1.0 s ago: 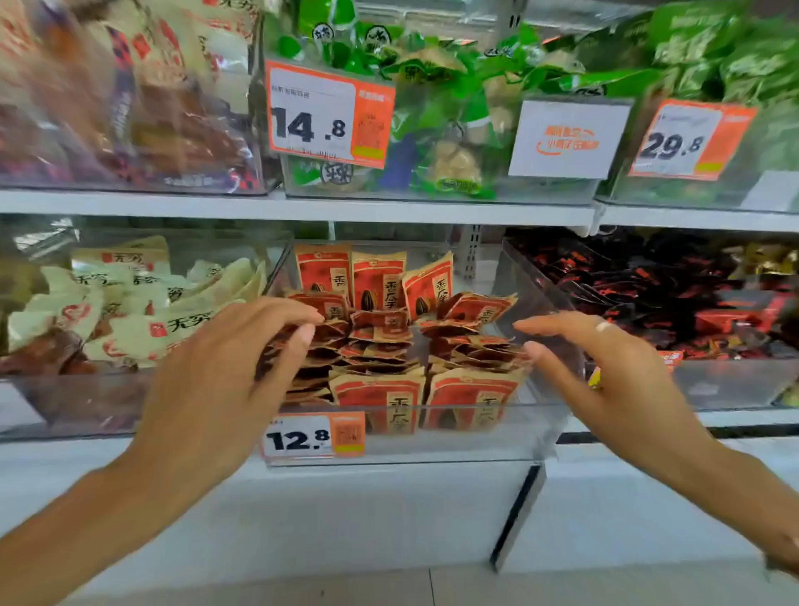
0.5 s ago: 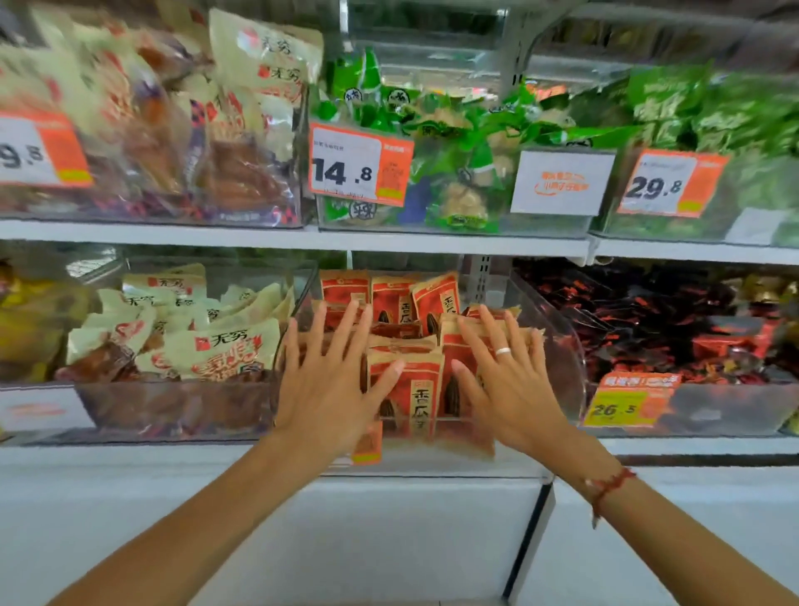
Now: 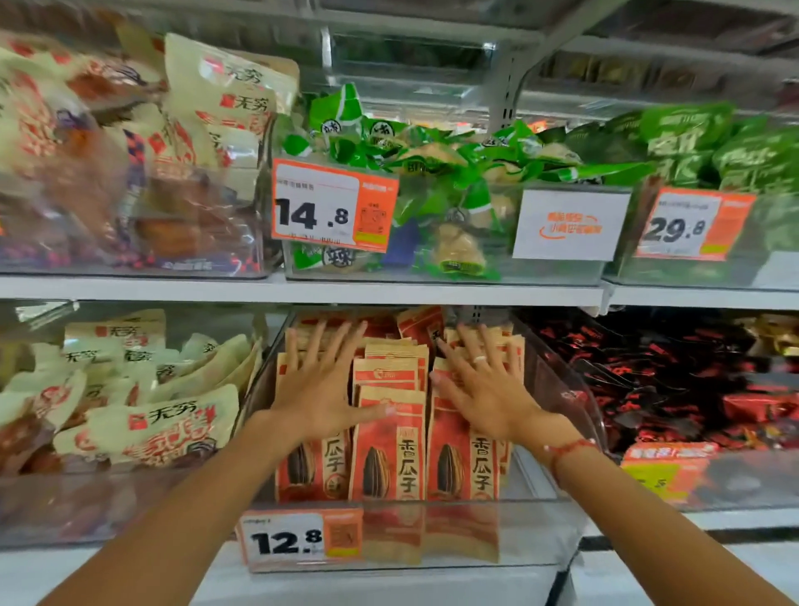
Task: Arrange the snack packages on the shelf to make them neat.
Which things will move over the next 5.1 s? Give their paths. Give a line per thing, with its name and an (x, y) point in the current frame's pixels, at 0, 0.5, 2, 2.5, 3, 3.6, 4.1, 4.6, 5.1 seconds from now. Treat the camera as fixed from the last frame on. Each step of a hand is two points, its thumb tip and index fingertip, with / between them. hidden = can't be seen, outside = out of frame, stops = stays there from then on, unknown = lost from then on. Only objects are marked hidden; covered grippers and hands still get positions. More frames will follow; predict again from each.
red sunflower seed packet: (421, 325) (421, 325) (486, 336) (495, 379) (492, 385) (471, 432) (453, 465) (456, 483) (458, 467)
bunch of red sunflower seed packets: (390, 437) (391, 436) (381, 439) (376, 447) (375, 435) (373, 446) (361, 436) (365, 439) (370, 430)
left hand: (394, 406)/(362, 317) (393, 394)/(379, 338) (450, 418)/(431, 353) (449, 417)/(426, 356) (446, 414)/(424, 360) (355, 458)/(354, 374) (388, 428)/(385, 375) (389, 433)/(390, 375) (406, 400)/(383, 341)
right hand: (434, 370)/(436, 333) (477, 400)/(480, 353) (464, 345)/(449, 349) (509, 376)/(497, 358) (517, 374)/(509, 365) (487, 392)/(450, 374) (453, 418)/(446, 385) (444, 444)/(410, 413) (449, 449)/(430, 373)

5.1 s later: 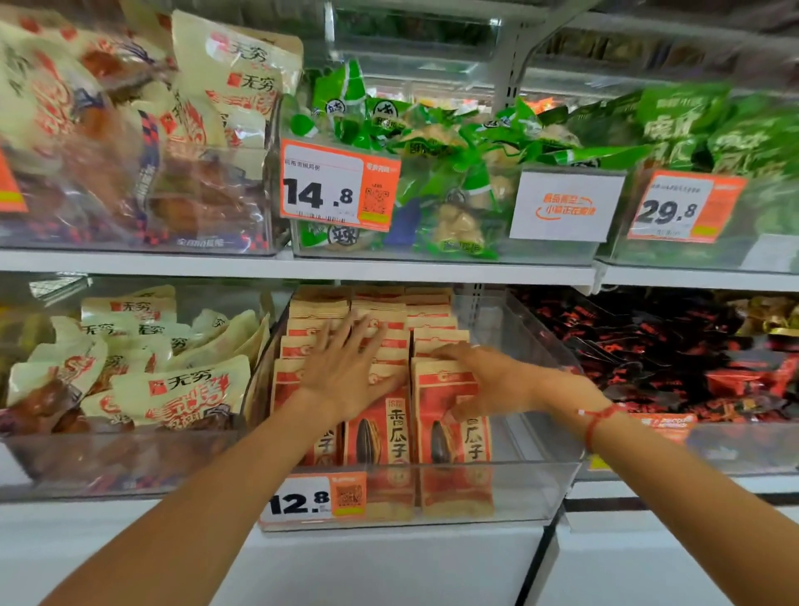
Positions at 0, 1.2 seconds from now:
red sunflower seed packet: (453, 434) (453, 396)
clear plastic bin with 12.8 price tag: (412, 479) (413, 432)
left hand: (405, 372)/(384, 317) (327, 411)/(349, 389)
right hand: (445, 417)/(429, 348) (507, 414)/(508, 399)

